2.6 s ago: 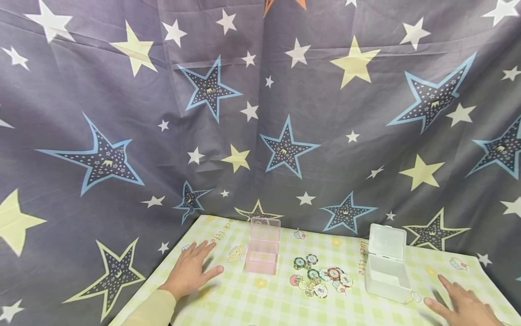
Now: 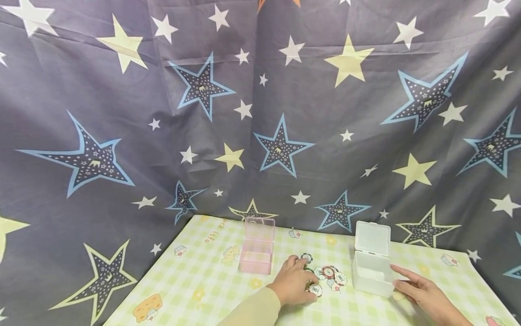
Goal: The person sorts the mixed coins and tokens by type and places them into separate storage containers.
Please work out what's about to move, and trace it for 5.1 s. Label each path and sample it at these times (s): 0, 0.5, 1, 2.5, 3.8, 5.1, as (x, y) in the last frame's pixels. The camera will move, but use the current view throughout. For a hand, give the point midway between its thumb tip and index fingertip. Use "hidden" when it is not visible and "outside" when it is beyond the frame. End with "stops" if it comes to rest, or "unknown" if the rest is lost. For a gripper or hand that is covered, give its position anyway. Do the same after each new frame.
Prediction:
white poker chip: (315, 290) (316, 292) (316, 292) (320, 270) (357, 271) hidden
left hand: (310, 289) (309, 292) (308, 292) (311, 268) (346, 267) (349, 269)

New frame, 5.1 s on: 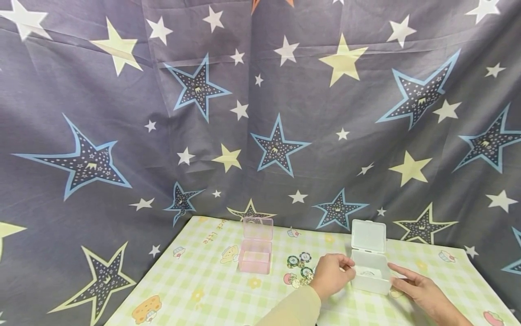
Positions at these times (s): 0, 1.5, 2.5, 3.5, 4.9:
white poker chip: (339, 277) (339, 277) (339, 280) (338, 273) (351, 267)
left hand: (346, 267) (305, 275) (334, 278) (328, 271) (342, 265)

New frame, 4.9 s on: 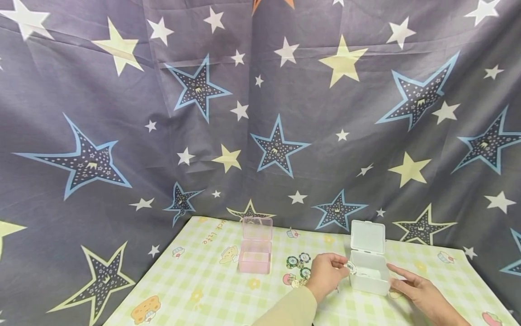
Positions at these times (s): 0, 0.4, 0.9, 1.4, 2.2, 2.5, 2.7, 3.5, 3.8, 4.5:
left hand: (341, 265) (343, 265) (347, 266) (346, 267) (300, 265) (301, 267) (313, 271) (320, 271) (317, 274) (316, 277)

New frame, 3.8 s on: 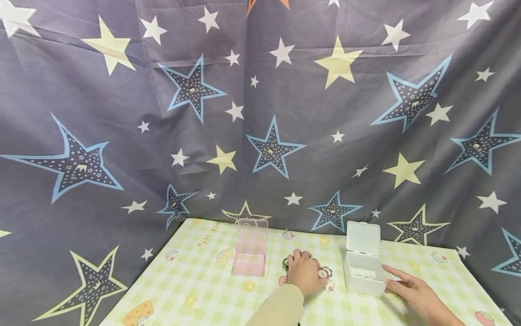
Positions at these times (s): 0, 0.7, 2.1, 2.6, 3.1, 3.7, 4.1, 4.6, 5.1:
red poker chip: (322, 273) (321, 278) (331, 270) (341, 265) (346, 266) (349, 269) (349, 269) (350, 271) hidden
left hand: (313, 276) (312, 279) (323, 269) (333, 262) (336, 264) (341, 266) stops

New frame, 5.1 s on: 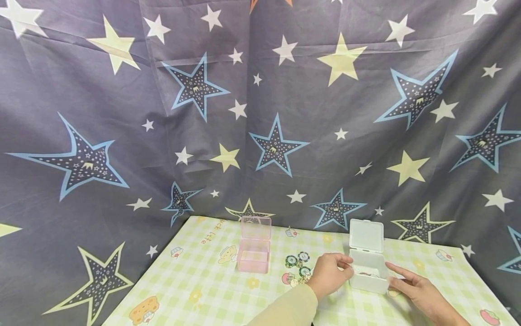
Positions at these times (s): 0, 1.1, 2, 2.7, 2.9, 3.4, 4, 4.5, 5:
white poker chip: hidden (318, 271) (318, 271) (317, 273) (318, 272) (314, 268) (315, 270) (315, 269) (326, 261)
left hand: (345, 265) (315, 266) (306, 266) (314, 273) (314, 271) (310, 272) (310, 271) (310, 270) (319, 260)

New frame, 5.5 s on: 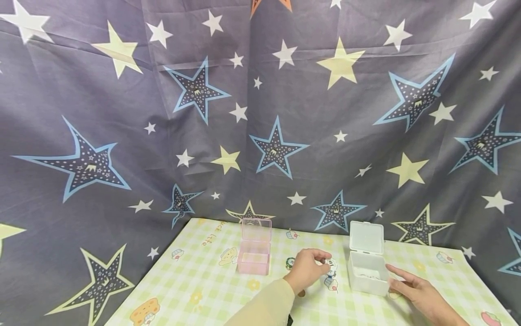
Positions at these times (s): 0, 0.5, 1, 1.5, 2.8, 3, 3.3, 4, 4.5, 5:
white poker chip: (331, 264) (336, 264) (339, 264) (344, 266) (352, 268) (352, 269) (352, 269) (354, 267) hidden hidden
left hand: (323, 262) (328, 261) (332, 262) (335, 264) (343, 266) (343, 266) (344, 266) (347, 267) (347, 268) (333, 263)

